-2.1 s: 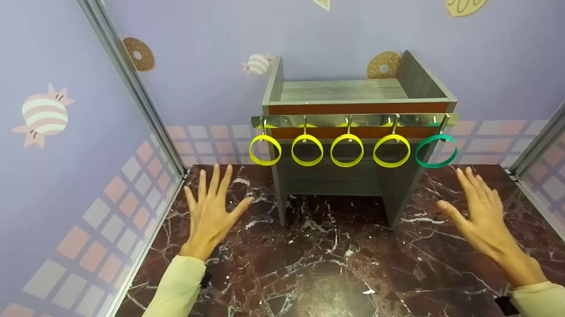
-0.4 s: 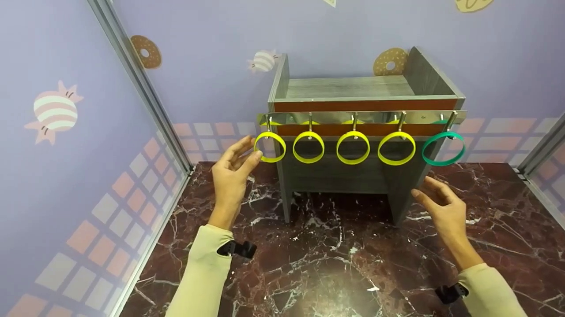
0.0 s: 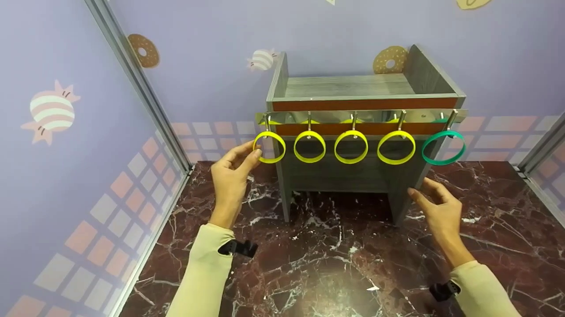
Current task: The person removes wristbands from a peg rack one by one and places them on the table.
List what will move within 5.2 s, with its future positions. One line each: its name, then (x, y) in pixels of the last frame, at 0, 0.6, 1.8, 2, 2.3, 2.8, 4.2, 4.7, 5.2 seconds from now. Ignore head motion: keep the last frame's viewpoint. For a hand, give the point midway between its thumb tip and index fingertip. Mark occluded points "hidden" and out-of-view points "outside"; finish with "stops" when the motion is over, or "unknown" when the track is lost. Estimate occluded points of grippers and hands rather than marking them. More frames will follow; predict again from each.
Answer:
yellow wristband: (268, 147) (267, 143) (247, 173) (248, 183) (254, 194) (265, 210) (274, 222) stops
left hand: (254, 145) (251, 138) (231, 171) (233, 181) (240, 192) (252, 207) (260, 218) (263, 207) (272, 184)

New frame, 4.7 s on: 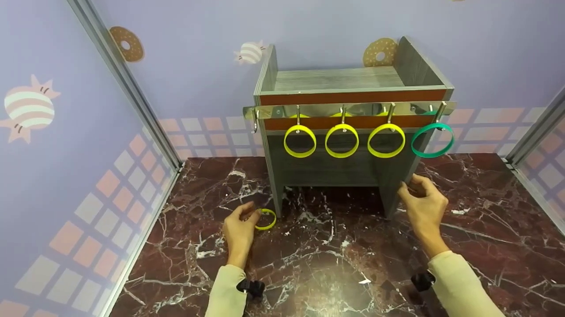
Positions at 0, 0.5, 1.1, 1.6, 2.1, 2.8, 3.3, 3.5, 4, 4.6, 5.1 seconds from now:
yellow wristband: (299, 141) (299, 141) (299, 141) (301, 142) (298, 142) (281, 147) (254, 176) (248, 187) (245, 203) (240, 215) (241, 218)
left hand: (254, 203) (263, 180) (276, 156) (285, 143) (282, 138) (263, 146) (239, 177) (235, 187) (233, 201) (229, 213) (229, 217)

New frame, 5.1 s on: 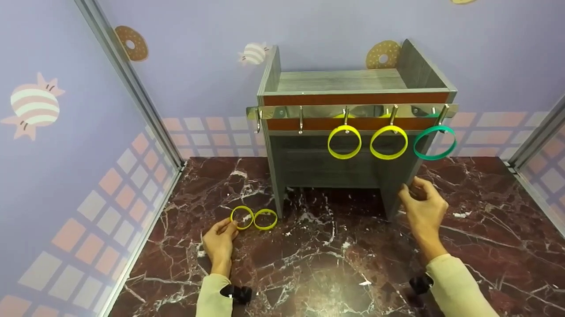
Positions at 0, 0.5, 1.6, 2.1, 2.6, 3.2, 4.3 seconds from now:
left hand: (231, 216) (230, 217) (267, 188) (274, 174) stops
right hand: (402, 179) (403, 180) (404, 179) (403, 179) (403, 180) (407, 175) (443, 150)

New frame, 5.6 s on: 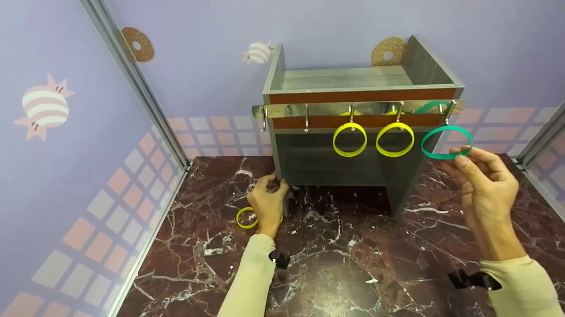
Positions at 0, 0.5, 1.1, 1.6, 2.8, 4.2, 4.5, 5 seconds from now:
teal green wristband: (447, 143) (446, 149) (453, 165) (444, 181) (418, 208) (411, 222) stops
right hand: (459, 151) (459, 153) (465, 167) (456, 181) (429, 206) (426, 217) (426, 205) (420, 191)

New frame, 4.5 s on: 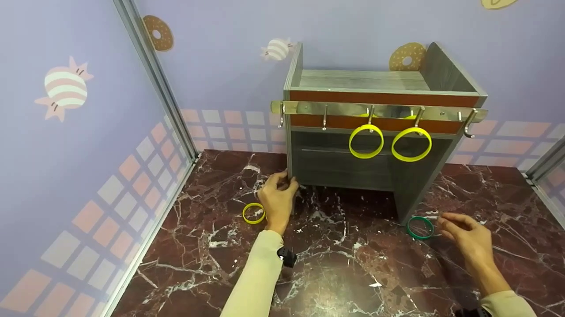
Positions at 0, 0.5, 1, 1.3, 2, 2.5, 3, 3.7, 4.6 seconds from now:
yellow wristband: (411, 144) (411, 144) (411, 144) (411, 144) (411, 144) (415, 143) (424, 139) (443, 150) (454, 180)
right hand: (435, 213) (431, 198) (422, 181) (419, 170) (418, 151) (425, 145) (435, 142) (457, 154) (466, 183)

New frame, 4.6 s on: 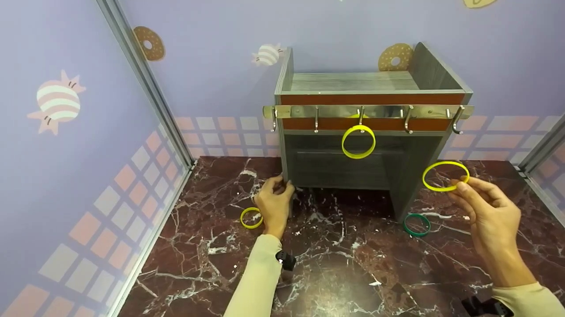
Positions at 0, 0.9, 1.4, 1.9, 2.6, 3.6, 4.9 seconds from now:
yellow wristband: (446, 176) (448, 204) (449, 215) (445, 223) stops
right hand: (458, 179) (456, 204) (456, 211) (451, 221) (457, 223) (414, 190) (370, 152)

